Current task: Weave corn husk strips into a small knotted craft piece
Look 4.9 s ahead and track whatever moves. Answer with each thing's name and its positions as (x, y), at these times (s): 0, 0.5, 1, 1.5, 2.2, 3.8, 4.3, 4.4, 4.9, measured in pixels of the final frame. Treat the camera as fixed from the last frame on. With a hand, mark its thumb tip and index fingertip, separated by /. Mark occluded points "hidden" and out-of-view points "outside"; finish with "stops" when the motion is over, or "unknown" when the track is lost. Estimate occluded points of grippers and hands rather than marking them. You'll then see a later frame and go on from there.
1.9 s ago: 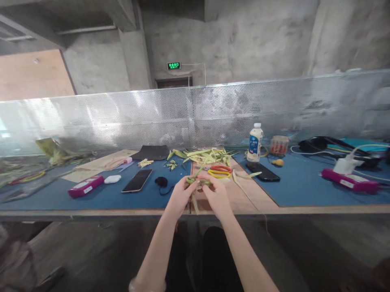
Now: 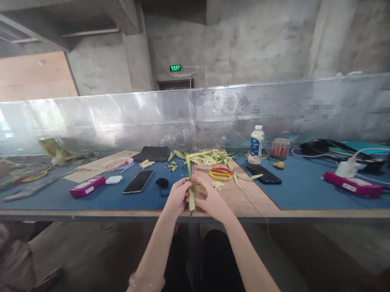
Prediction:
left hand: (195, 183)/(197, 181) (196, 184)/(198, 180) (197, 183)/(199, 180) (202, 184)/(201, 182) (195, 179)/(193, 180) (201, 187)/(199, 187) (200, 182)/(198, 186) (201, 183)/(198, 185) (202, 186)/(201, 188)
right hand: (194, 197)/(192, 176) (196, 188)/(191, 184) (201, 182)/(196, 179) (202, 182)/(199, 180) (207, 184)/(211, 169) (196, 178)/(190, 177) unknown

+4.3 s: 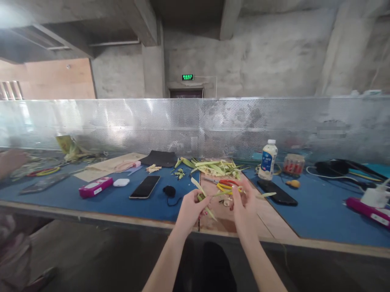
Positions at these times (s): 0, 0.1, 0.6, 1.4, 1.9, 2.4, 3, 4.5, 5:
left hand: (211, 197)/(208, 199) (211, 197)/(208, 199) (212, 200)/(211, 202) (213, 202)/(213, 201) (213, 205)/(212, 203) (212, 207)/(214, 202) (215, 207)/(214, 202) (197, 188)/(205, 193) (200, 191)/(207, 198)

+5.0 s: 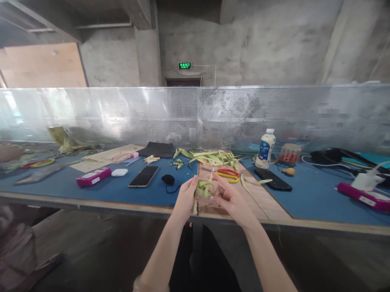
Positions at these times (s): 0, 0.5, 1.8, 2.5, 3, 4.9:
woven green corn husk piece: (205, 188) (206, 189) (205, 167) (205, 164) stops
left hand: (198, 177)/(205, 184) (199, 178)/(206, 185) (198, 158)/(198, 163) (203, 156)/(202, 156) (200, 154)/(198, 154) (199, 156)/(198, 156)
right hand: (212, 197)/(213, 173) (214, 198)/(213, 172) (213, 179)/(220, 158) (205, 165)/(204, 164) stops

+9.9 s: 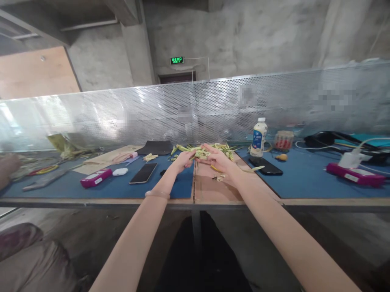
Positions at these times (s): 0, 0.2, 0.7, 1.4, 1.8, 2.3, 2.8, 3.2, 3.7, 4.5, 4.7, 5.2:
woven green corn husk piece: (200, 154) (200, 153) (199, 154) (200, 157) (200, 157) (200, 157) (199, 162) (199, 161) (199, 161) (195, 163) (193, 161) (191, 158)
right hand: (205, 152)/(202, 145) (206, 150)/(203, 145) (204, 153)/(201, 149) (198, 159)/(197, 156) (201, 156)/(200, 156) (202, 156)/(202, 156) (202, 154)/(201, 153) (202, 154)/(201, 152) (205, 151)/(204, 149) (197, 163)/(197, 166) (197, 162)/(197, 166) (199, 159)/(198, 160)

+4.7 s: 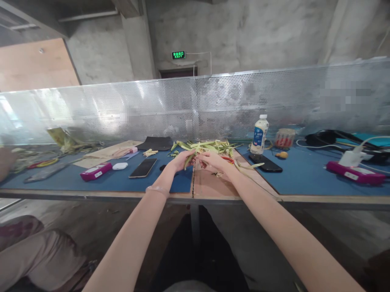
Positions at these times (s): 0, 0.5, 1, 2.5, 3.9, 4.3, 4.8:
left hand: (195, 151)/(198, 153) (192, 150)/(195, 151) (197, 155)/(201, 156) (198, 159)/(201, 160) (194, 155)/(197, 155) (194, 156)/(197, 155) unknown
right hand: (196, 158)/(196, 162) (198, 155)/(198, 156) (196, 157)/(196, 154) (200, 153)/(201, 149) (200, 159)/(201, 156) stops

